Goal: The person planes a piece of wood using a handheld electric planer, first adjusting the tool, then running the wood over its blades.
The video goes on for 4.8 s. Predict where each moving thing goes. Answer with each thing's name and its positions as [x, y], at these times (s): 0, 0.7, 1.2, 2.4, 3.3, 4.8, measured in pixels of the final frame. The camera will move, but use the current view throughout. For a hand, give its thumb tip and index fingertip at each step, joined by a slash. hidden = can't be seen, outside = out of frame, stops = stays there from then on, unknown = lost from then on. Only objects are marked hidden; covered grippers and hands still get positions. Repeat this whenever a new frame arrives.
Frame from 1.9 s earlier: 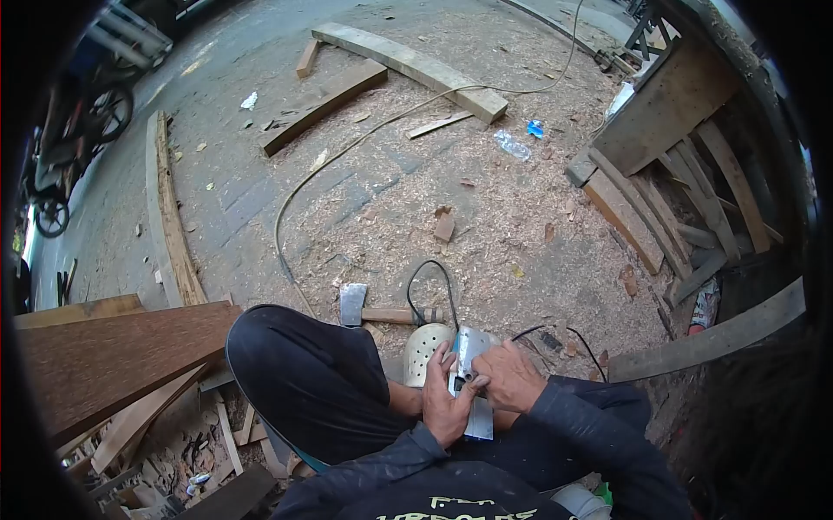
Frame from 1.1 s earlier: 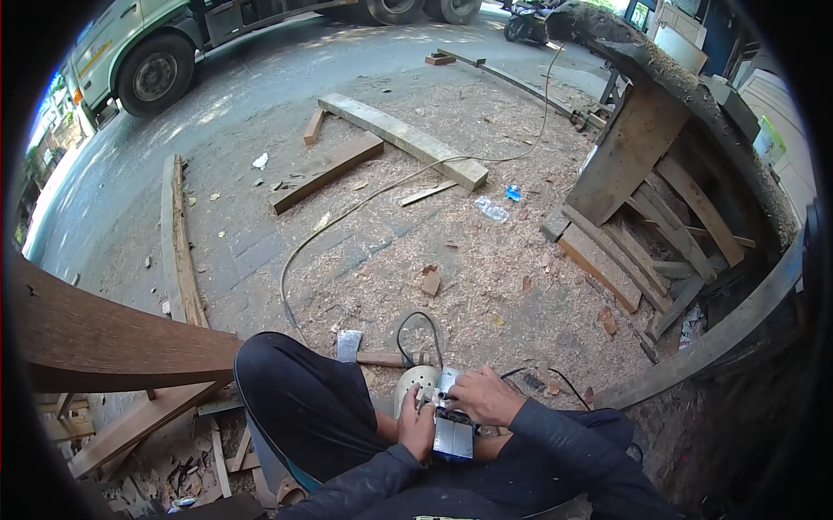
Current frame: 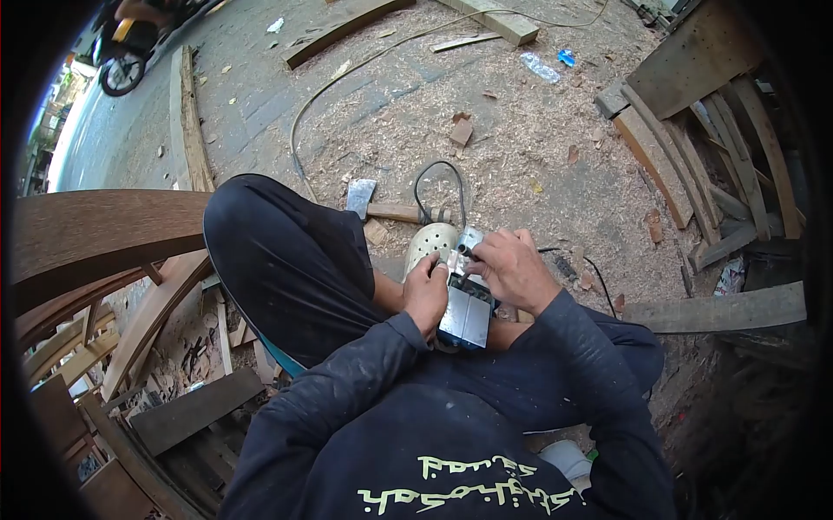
Y-shaped socket wrench: [469, 253] [476, 252] [473, 239] [467, 263] [463, 263] [505, 267]
left hand: [440, 267]/[436, 256] [443, 267]/[440, 257] [443, 267]/[440, 258] [474, 270]/[450, 235] [470, 262]/[431, 227] [440, 271]/[437, 261]
right hand: [471, 271]/[476, 260] [478, 268]/[480, 258] [477, 258]/[478, 243] [475, 272]/[484, 265] [478, 275]/[473, 264] [506, 281]/[514, 271]

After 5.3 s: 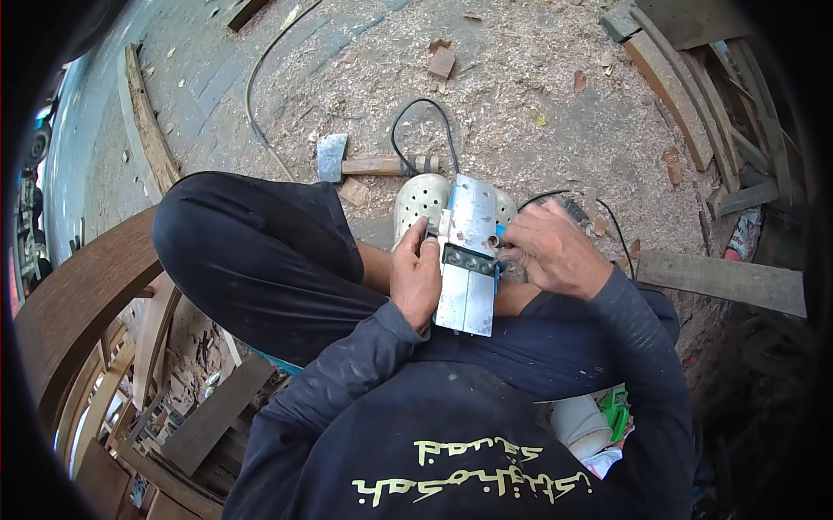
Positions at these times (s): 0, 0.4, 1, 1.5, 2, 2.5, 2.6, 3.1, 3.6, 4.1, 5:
Y-shaped socket wrench: [500, 243] [499, 249] [495, 238] [490, 249] [492, 252] [508, 254] [506, 254] [496, 247] [495, 258] [496, 261] [517, 244]
left hand: [429, 240]/[427, 221] [432, 243]/[429, 224] [431, 241]/[428, 221] [495, 258]/[459, 208] [485, 237]/[443, 193] [427, 241]/[426, 221] [427, 242]/[426, 221] [427, 245]/[426, 221] [429, 245]/[428, 221] [500, 283]/[458, 193] [426, 239]/[418, 211]
right hand: [506, 260]/[507, 244] [503, 260]/[501, 242] [501, 257]/[510, 245] [501, 261]/[510, 253] [497, 268]/[511, 266] [506, 264]/[519, 254] [503, 265]/[514, 255] [500, 261]/[508, 247] [499, 259]/[501, 248] [502, 265]/[506, 251] [514, 251]/[523, 239]

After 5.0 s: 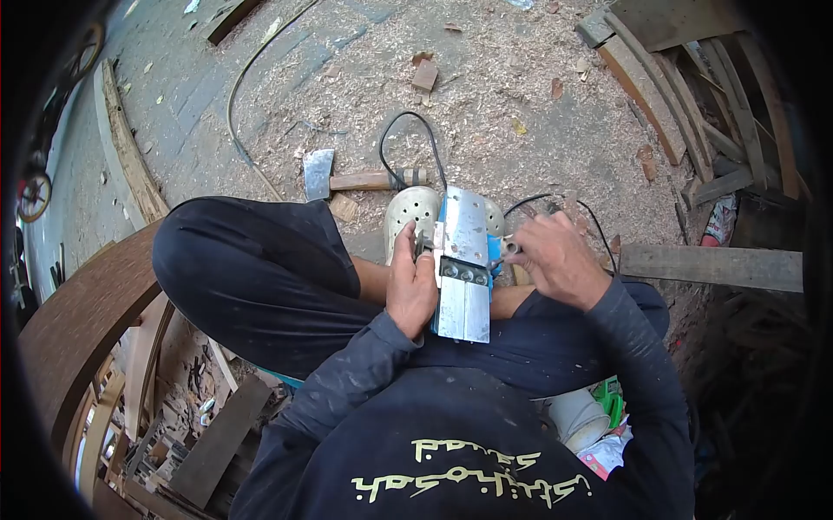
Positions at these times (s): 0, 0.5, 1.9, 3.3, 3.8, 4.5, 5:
Y-shaped socket wrench: [514, 251] [497, 256] [488, 252] [460, 248] [453, 246] [470, 243] [483, 251]
left hand: [423, 252]/[412, 224] [421, 253]/[413, 225] [424, 245]/[409, 215] [424, 257]/[417, 227] [465, 248]/[418, 205] [427, 254]/[412, 227] [424, 256]/[414, 227]
right hand: [512, 258]/[519, 246] [496, 265]/[501, 252] [495, 273]/[506, 264] [461, 254]/[468, 240] [470, 253]/[468, 244] [473, 251]/[475, 238] [488, 261]/[484, 245]

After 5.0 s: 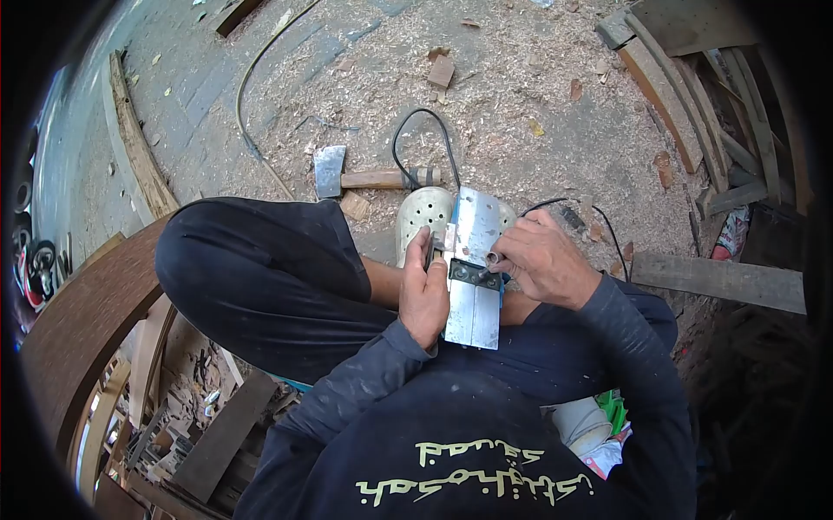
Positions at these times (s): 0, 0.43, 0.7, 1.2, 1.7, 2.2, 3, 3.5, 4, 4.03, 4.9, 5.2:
blue and silver electric planer: [475, 272] [475, 273] [473, 271] [478, 276] [476, 272] [474, 273] [473, 278] [474, 277] [476, 288] [478, 289] [475, 279] [475, 273]
Y-shaped socket wrench: [497, 260] [491, 247] [480, 251] [482, 249] [508, 260] [494, 263] [491, 269] [497, 267] [508, 246] [508, 245] [503, 256] [522, 274]
left hand: [436, 261]/[427, 230] [444, 264]/[432, 231] [489, 265]/[449, 216] [479, 249]/[443, 214] [435, 257]/[430, 233] [436, 261]/[430, 232] [502, 288]/[452, 213] [491, 274]/[434, 211] [498, 270]/[447, 208] [498, 270]/[447, 208] [450, 257]/[427, 222] [435, 257]/[427, 227]
right hand: [501, 270]/[498, 254] [492, 272]/[508, 262] [491, 274]/[505, 262] [489, 275]/[506, 270] [504, 278]/[512, 266] [496, 275]/[502, 261] [503, 275]/[501, 262] [498, 278]/[499, 268] [507, 264]/[508, 259] [506, 264]/[508, 259] [512, 261]/[507, 249] [531, 279]/[529, 266]

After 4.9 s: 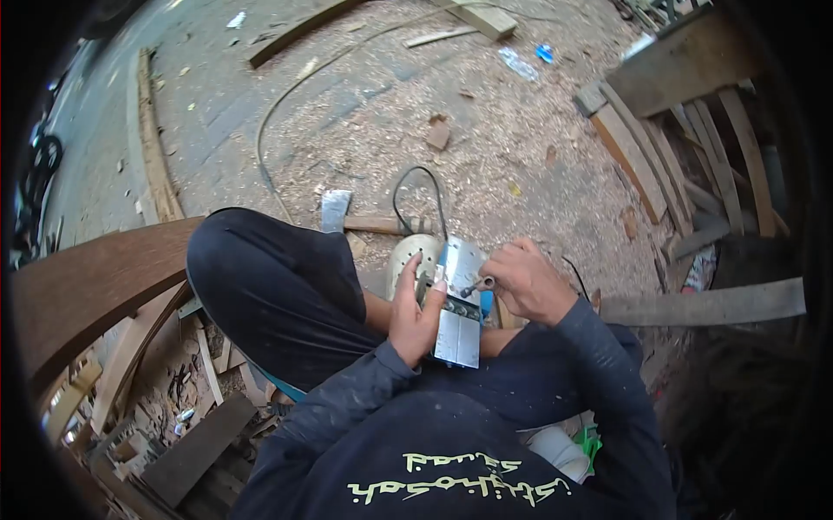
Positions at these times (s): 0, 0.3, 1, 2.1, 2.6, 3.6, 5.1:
Y-shaped socket wrench: [484, 283] [501, 299] [486, 289] [482, 287] [470, 283] [454, 284] [480, 281]
left hand: [440, 285]/[421, 258] [424, 290]/[419, 266] [429, 293]/[423, 267] [436, 280]/[420, 257] [427, 293]/[420, 271] [464, 288]/[425, 250] [426, 292]/[420, 269]
right hand: [491, 288]/[488, 277] [506, 307]/[505, 296] [488, 311]/[500, 304] [489, 308]/[498, 302] [468, 300]/[474, 289] [466, 296]/[468, 287] [474, 298]/[479, 288]

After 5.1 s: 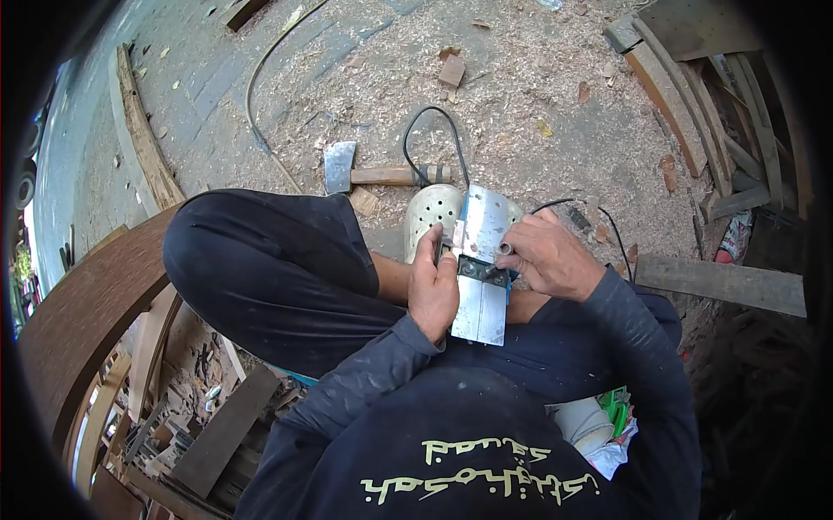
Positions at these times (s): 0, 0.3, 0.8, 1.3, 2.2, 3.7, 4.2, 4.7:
Y-shaped socket wrench: [509, 251] [500, 257] [500, 264] [501, 262] [539, 173] [540, 164] stops
left hand: [446, 256]/[439, 228] [448, 256]/[440, 228] [502, 271]/[447, 213] [502, 271]/[440, 210] [490, 255]/[455, 215] [447, 256]/[443, 234] [448, 260]/[441, 232] [450, 243]/[441, 231]
right hand: [501, 267]/[507, 254] [506, 267]/[509, 254] [506, 269]/[507, 256] [507, 269]/[508, 259] [541, 179]/[537, 163] [658, 306]/[664, 296] stops

